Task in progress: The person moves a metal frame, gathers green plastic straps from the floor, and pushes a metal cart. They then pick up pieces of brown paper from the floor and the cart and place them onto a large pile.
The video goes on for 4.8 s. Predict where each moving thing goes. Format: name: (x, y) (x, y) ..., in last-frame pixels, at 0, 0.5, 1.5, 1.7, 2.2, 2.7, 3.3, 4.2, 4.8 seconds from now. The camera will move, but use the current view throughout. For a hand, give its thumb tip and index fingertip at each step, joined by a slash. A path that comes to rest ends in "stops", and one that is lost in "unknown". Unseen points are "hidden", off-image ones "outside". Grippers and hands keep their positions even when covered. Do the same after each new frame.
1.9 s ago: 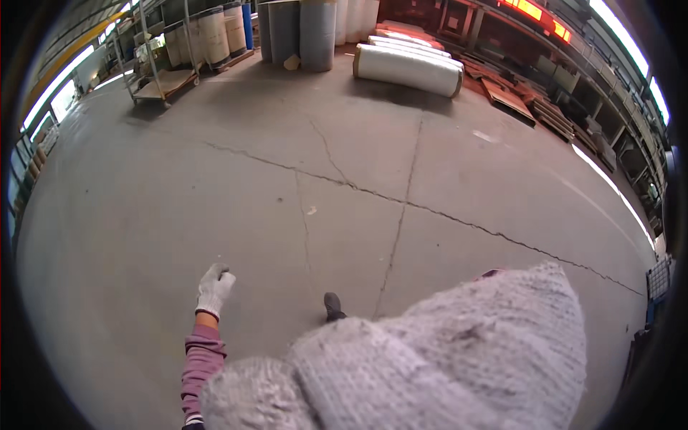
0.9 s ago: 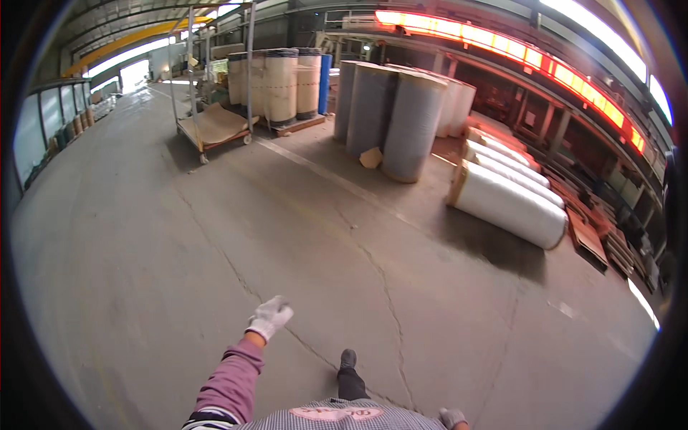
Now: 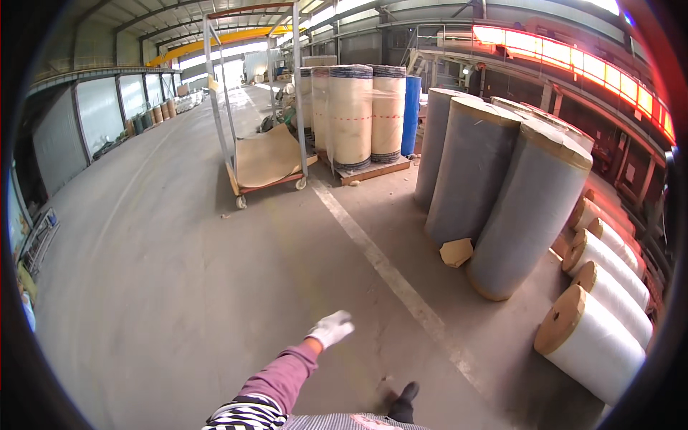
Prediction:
large piece of brown paper: (456, 253) (456, 253) (438, 245) (417, 241) (321, 208) (233, 261) (196, 167) (202, 139) (195, 129)
metal cart with tall posts and brown paper lining: (267, 158) (267, 158) (267, 158) (267, 158) (267, 158) (267, 158) (267, 158) (261, 143) (288, 159)
left hand: (350, 328)/(345, 320) (318, 317)/(311, 317) (443, 272)/(438, 282) (416, 257)/(424, 261) (313, 209)/(313, 211) (231, 268)/(229, 273) (193, 165)/(192, 166) (202, 135)/(201, 134) (194, 128)/(192, 128)
right hand: outside (486, 277)/(488, 275) (453, 261)/(451, 261) (432, 250)/(430, 252) (390, 183)/(386, 182) (290, 151)/(287, 149) (235, 123)/(241, 116) (241, 110)/(242, 107) (256, 154)/(257, 154)

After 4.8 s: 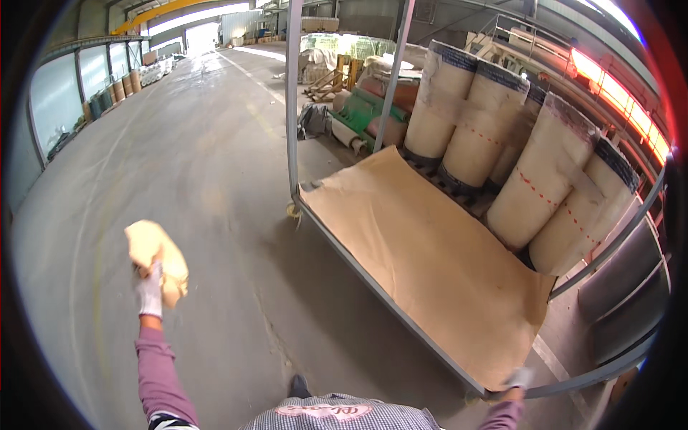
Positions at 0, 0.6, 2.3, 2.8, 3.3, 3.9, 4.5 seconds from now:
large piece of brown paper: (159, 258) (305, 87) hidden (409, 245) outside (595, 378) (598, 381)
metal cart with tall posts and brown paper lining: (430, 258) (382, 157) hidden (454, 265) (454, 265) (541, 378) (547, 393)
left hand: (154, 266)/(144, 259) (302, 86)/(297, 81) unknown
right hand: (508, 374)/(514, 374) (368, 220)/(369, 222) (262, 267)/(270, 280) (308, 360)/(316, 371) outside outside outside

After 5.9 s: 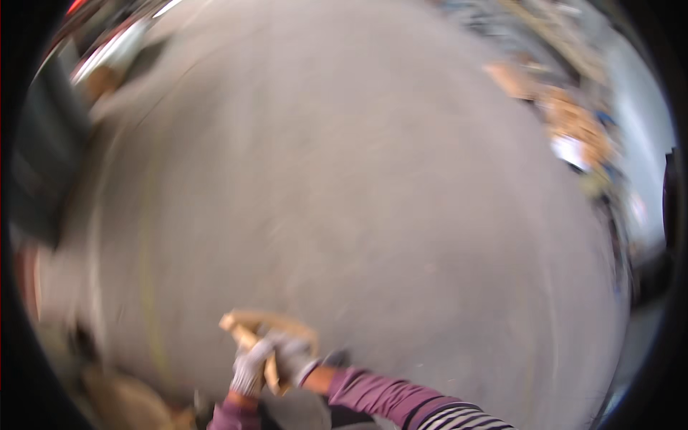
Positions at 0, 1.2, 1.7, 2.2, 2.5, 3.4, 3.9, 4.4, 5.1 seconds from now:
large piece of brown paper: (269, 328) (566, 153) (579, 207) (593, 184) (590, 177) (590, 150) (592, 136) (595, 128) (590, 125)
small twisted brown paper scrap: (272, 373) (567, 165) hidden hidden hidden hidden hidden hidden hidden
left hand: (267, 345)/(265, 332) (562, 160)/(562, 162) (564, 144)/(562, 146) (524, 132)/(520, 132) (529, 132)/(525, 131) (588, 152)/(589, 151) (591, 135)/(592, 135) (594, 128)/(596, 126) (590, 130)/(590, 128)
right hand: (262, 346)/(260, 340) (568, 165)/(567, 163) (585, 212)/(584, 213) (595, 190)/(595, 191) (594, 181)/(593, 181) (594, 154)/(594, 150) (602, 180)/(601, 182) (600, 167)/(600, 167) (595, 179)/(595, 180)

